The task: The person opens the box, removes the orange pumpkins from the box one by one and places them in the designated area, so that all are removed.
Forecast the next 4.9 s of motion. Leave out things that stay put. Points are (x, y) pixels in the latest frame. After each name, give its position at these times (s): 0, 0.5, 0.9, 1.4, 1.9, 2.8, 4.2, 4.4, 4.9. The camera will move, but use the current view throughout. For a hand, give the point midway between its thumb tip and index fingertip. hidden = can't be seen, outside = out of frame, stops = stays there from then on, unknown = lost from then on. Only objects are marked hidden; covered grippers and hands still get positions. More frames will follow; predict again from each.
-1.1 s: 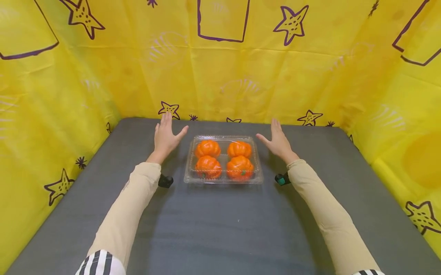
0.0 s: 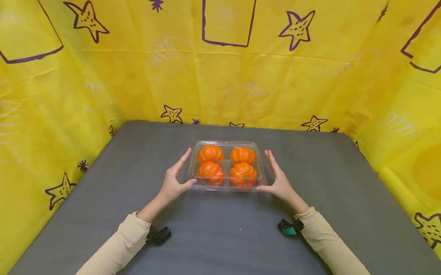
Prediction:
left hand: (191, 165) (198, 173) (195, 174) (195, 175) (193, 175) (194, 175) (191, 175) stops
right hand: (259, 170) (255, 178) (256, 178) (256, 179) (256, 178) (257, 178) stops

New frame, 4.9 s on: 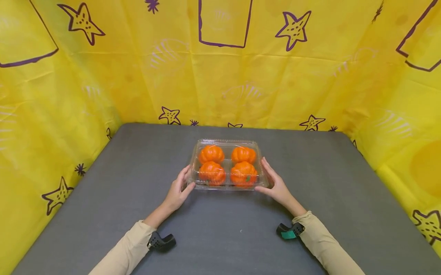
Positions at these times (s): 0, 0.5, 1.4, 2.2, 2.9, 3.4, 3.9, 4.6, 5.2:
right hand: (257, 176) (258, 172) (263, 153) (261, 135) (254, 139) (256, 143) (256, 146) (256, 148) (257, 137)

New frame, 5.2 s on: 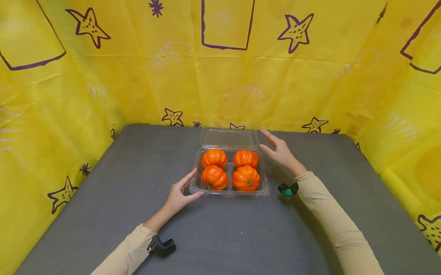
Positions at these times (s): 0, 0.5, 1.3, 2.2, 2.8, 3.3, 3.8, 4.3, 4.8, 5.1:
right hand: (259, 139) (257, 141) (257, 165) (246, 180) (245, 181) (246, 181) (247, 182) (248, 180) (251, 176) (254, 172)

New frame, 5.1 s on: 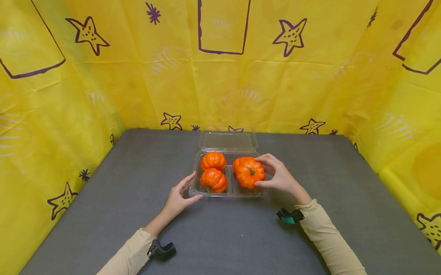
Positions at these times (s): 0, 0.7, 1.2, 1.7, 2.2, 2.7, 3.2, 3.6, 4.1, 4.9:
small orange pumpkin: (250, 173) (255, 167) (263, 160) (271, 156) (277, 157) (277, 161) stops
right hand: (253, 173) (260, 164) (268, 157) (277, 154) (282, 156) (282, 160) stops

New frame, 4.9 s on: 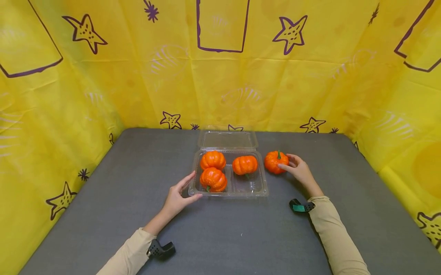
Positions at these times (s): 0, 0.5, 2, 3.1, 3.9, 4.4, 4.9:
right hand: (282, 160) (285, 154) (253, 166) (248, 167) (244, 163) stops

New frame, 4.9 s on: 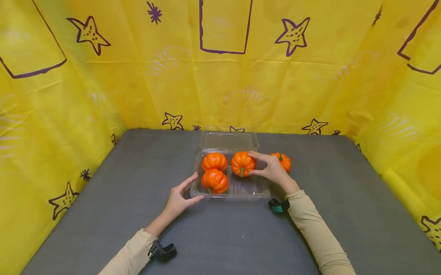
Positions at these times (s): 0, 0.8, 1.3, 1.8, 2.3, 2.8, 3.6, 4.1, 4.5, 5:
small orange pumpkin: (243, 163) (250, 162) (251, 161) (256, 157) (263, 155) (277, 153) (297, 154) (303, 158) (304, 161) (305, 164)
right hand: (247, 165) (255, 163) (256, 159) (260, 154) (269, 152) (284, 151) (304, 152) (309, 157) (311, 159) (312, 163)

